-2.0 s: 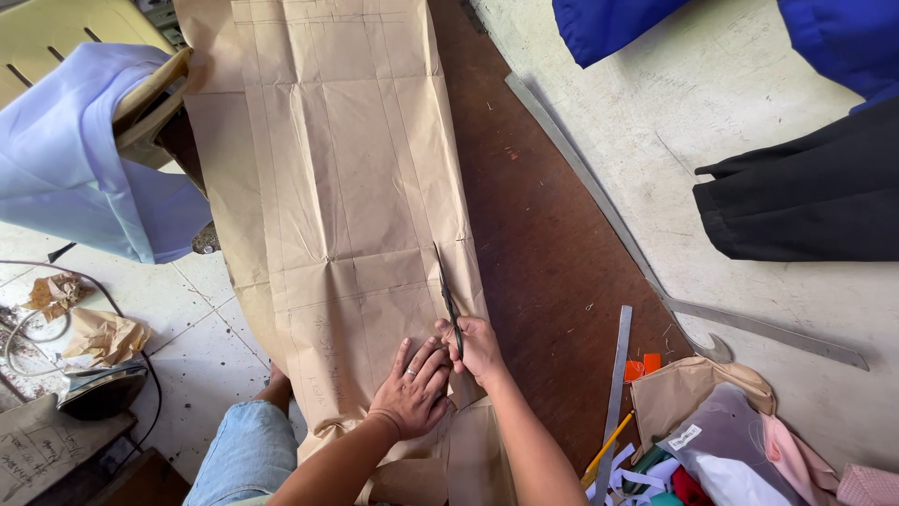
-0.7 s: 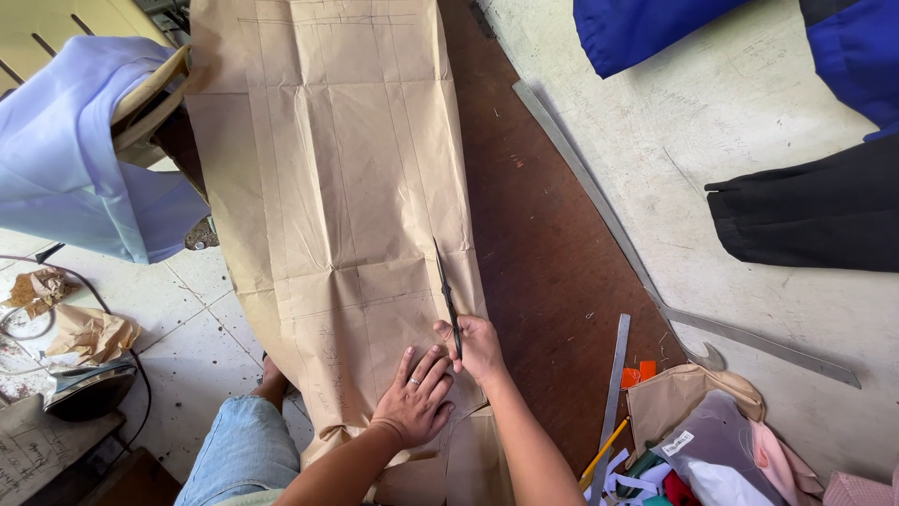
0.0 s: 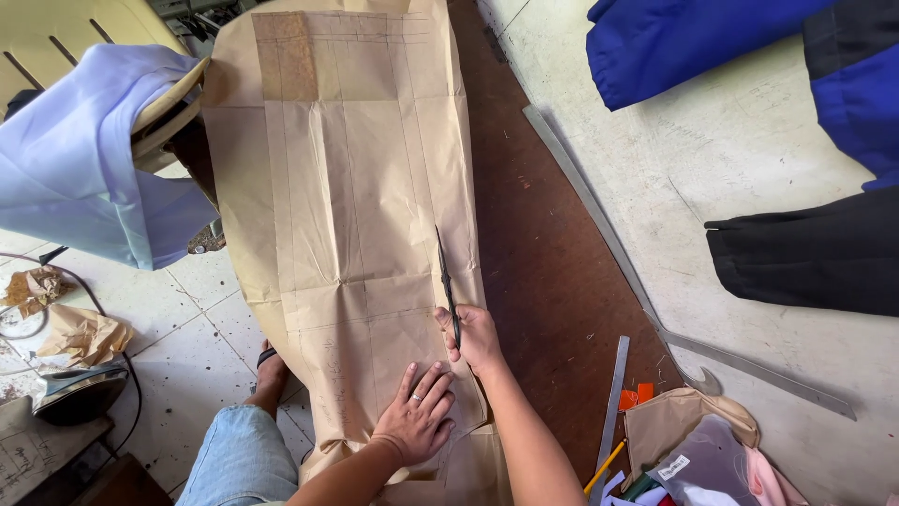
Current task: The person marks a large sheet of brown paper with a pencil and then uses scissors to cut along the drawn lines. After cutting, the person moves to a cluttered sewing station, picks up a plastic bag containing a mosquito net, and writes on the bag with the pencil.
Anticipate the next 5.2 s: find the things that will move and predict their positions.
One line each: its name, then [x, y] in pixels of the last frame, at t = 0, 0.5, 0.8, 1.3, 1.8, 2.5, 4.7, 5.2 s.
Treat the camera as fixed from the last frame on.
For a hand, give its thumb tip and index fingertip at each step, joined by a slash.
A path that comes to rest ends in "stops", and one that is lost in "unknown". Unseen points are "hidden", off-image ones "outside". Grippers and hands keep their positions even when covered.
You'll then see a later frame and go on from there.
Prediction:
black-handled scissors: [447, 287] [443, 271] [440, 251] [438, 236] [435, 225] [431, 198] [439, 238] [459, 285]
large brown paper sheet: [351, 242] [353, 242] [351, 238] [357, 235] [350, 234] [345, 236] [367, 261] [388, 284]
left hand: [453, 425]/[452, 394] [452, 425]/[452, 394] [453, 423]/[452, 395] [453, 425]/[452, 395] [453, 425]/[452, 396] [454, 421]/[454, 394] [429, 397]/[425, 385] [434, 218]/[423, 173]
right hand: [433, 309]/[446, 332] [431, 292]/[435, 308] [427, 271]/[440, 296] [423, 255]/[441, 281] [419, 245]/[438, 270] [415, 214]/[435, 243] [428, 268]/[436, 282] [449, 302]/[455, 323]

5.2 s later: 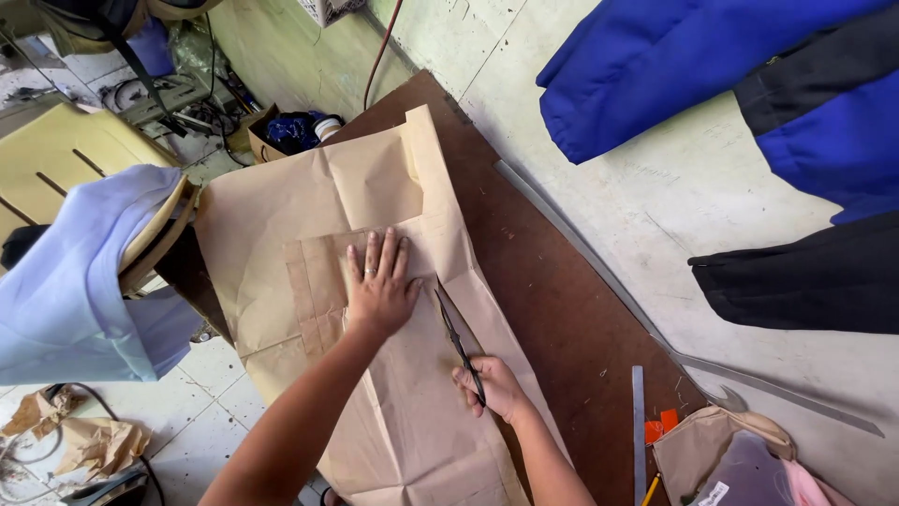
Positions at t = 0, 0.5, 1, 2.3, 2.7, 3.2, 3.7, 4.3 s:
black-handled scissors: [458, 346] [450, 312] [449, 313] [449, 320] [440, 305] [437, 303] [437, 301] [430, 283]
large brown paper sheet: [386, 358] [371, 332] [370, 330] [369, 332] [360, 333] stops
left hand: [422, 284]/[404, 242] [420, 285]/[408, 238] [422, 284]/[409, 237] [390, 264]/[385, 224] [406, 279]/[390, 234] stops
right hand: [450, 366]/[460, 384] [443, 332]/[455, 354] [438, 341]/[460, 356] [444, 347]/[460, 360] [432, 326]/[439, 345] [429, 326]/[435, 344] [430, 327]/[439, 341] [422, 306]/[435, 324]

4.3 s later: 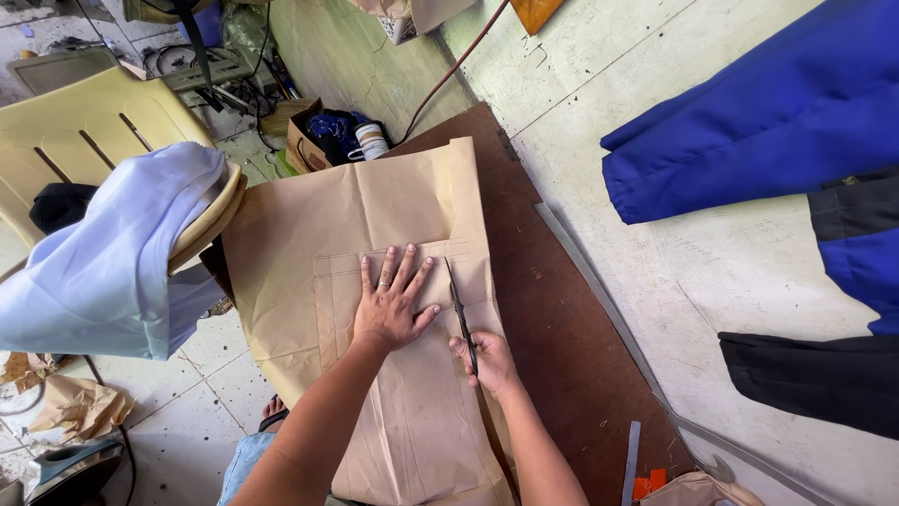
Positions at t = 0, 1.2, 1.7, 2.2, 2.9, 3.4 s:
black-handled scissors: [461, 315] [458, 311] [450, 309] [449, 303] [446, 297] [446, 293]
right hand: [451, 337]/[459, 356] [444, 335]/[454, 351] [438, 326]/[441, 347] [435, 317]/[436, 338] [430, 311]/[431, 332] [428, 312]/[432, 332]

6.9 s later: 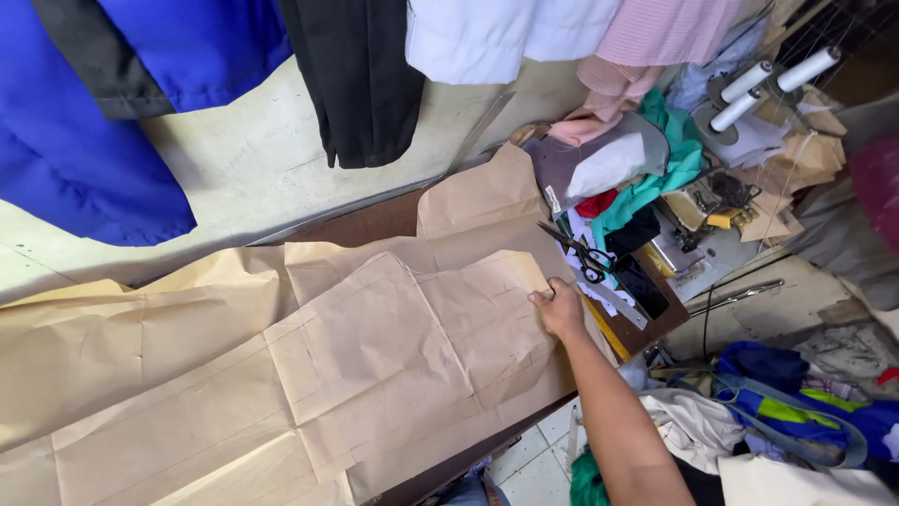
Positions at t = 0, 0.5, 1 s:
brown paper trouser pattern piece: [309, 387] [326, 408] [356, 419]
right hand: [531, 292]/[543, 291] [555, 308]/[565, 298] [543, 308]/[547, 310]

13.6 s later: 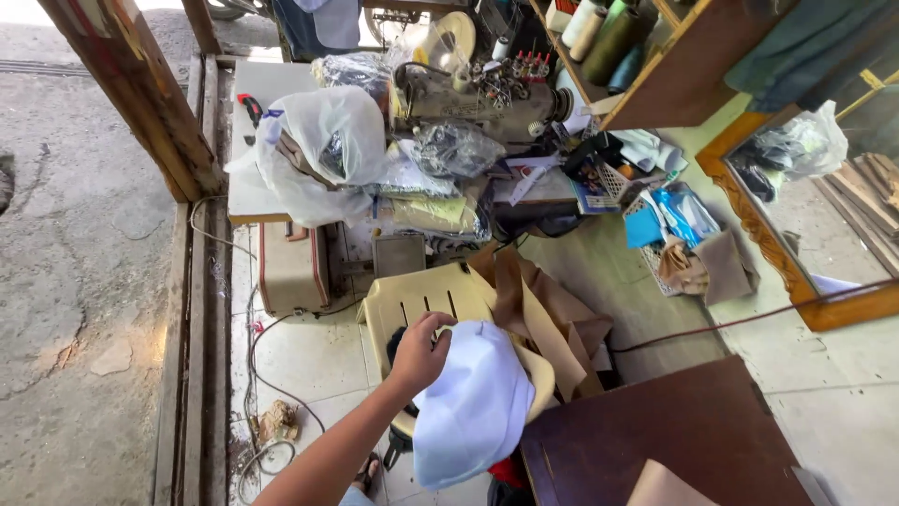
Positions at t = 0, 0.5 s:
left hand: [448, 334]/[454, 325] [445, 232]/[445, 222]

